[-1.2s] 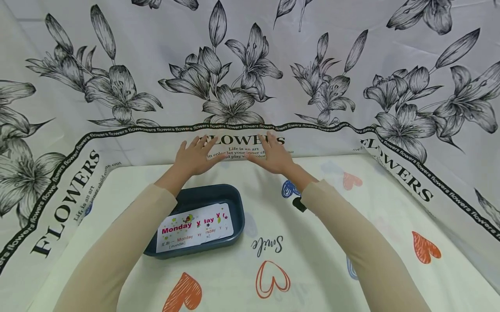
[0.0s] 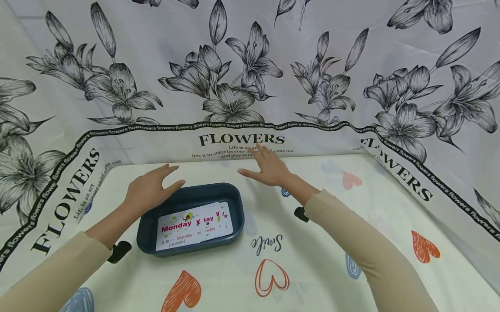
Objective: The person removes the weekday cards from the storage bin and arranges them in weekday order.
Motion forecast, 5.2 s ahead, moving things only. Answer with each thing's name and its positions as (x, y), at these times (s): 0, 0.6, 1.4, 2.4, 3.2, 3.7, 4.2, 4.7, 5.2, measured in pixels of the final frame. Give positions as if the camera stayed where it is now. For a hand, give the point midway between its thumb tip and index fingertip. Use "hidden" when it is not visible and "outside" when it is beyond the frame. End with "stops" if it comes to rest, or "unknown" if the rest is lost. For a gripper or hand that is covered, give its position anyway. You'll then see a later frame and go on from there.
left hand: (174, 175) (149, 188) (136, 210) (137, 221) stops
right hand: (240, 159) (241, 178) (242, 193) (205, 200) (171, 220) (164, 225) (160, 231) stops

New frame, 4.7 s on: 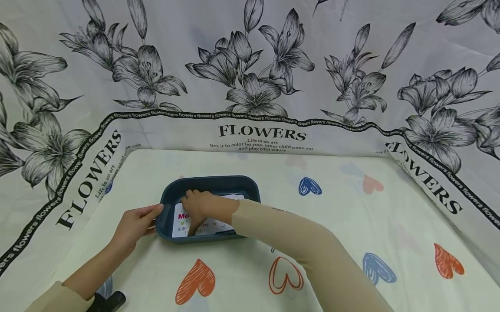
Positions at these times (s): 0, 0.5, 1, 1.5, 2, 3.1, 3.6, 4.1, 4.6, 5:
white Monday card: (186, 220) (186, 220) (186, 220) (187, 220) (188, 219) (189, 219) (193, 209) (205, 201) (231, 188) (248, 185)
right hand: (178, 220) (177, 220) (177, 220) (176, 221) (179, 223) (179, 221) (180, 211) (193, 204) (219, 192) (237, 188)

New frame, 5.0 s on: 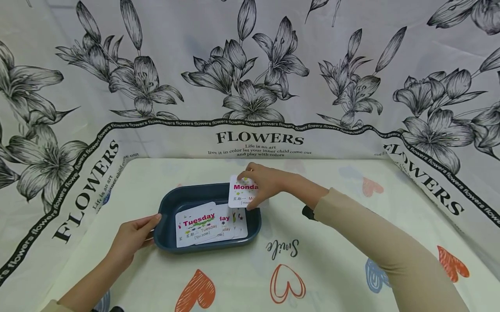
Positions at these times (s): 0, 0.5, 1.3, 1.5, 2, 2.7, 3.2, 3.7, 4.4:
white Monday card: (246, 192) (271, 186) (278, 187) (277, 188) (273, 191) (272, 192) stops
right hand: (236, 195) (262, 191) (270, 192) (268, 193) (264, 195) (264, 198) (264, 198) (273, 192) (264, 190)

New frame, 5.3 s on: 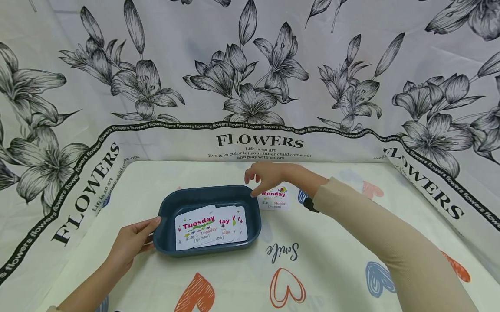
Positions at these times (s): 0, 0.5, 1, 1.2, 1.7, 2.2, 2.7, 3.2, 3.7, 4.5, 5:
right hand: (243, 191) (225, 195) (201, 204) (193, 208) (190, 223) (189, 229) (188, 232) (188, 230) stops

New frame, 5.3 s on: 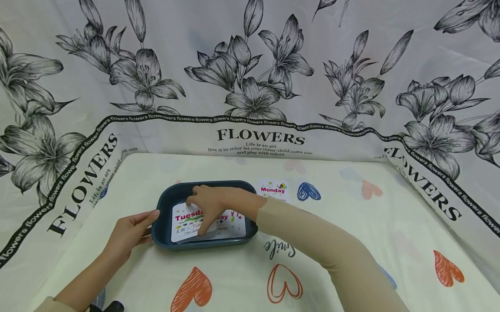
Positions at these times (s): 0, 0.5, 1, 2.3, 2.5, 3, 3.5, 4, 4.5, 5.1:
white Tuesday card: (194, 220) (201, 213) (228, 203) (303, 200) (311, 199) (314, 196) stops
right hand: (185, 221) (195, 216) (223, 206) (294, 204) (302, 203) (306, 202) (303, 198) stops

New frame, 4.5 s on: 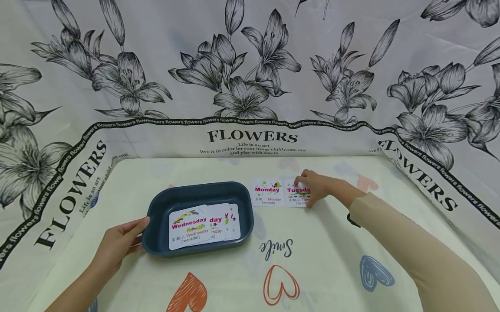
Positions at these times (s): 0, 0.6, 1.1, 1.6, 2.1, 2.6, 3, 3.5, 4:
right hand: (295, 198) (297, 198) (307, 199) (306, 201) (295, 202) (274, 202) (259, 205) (245, 204) (201, 211)

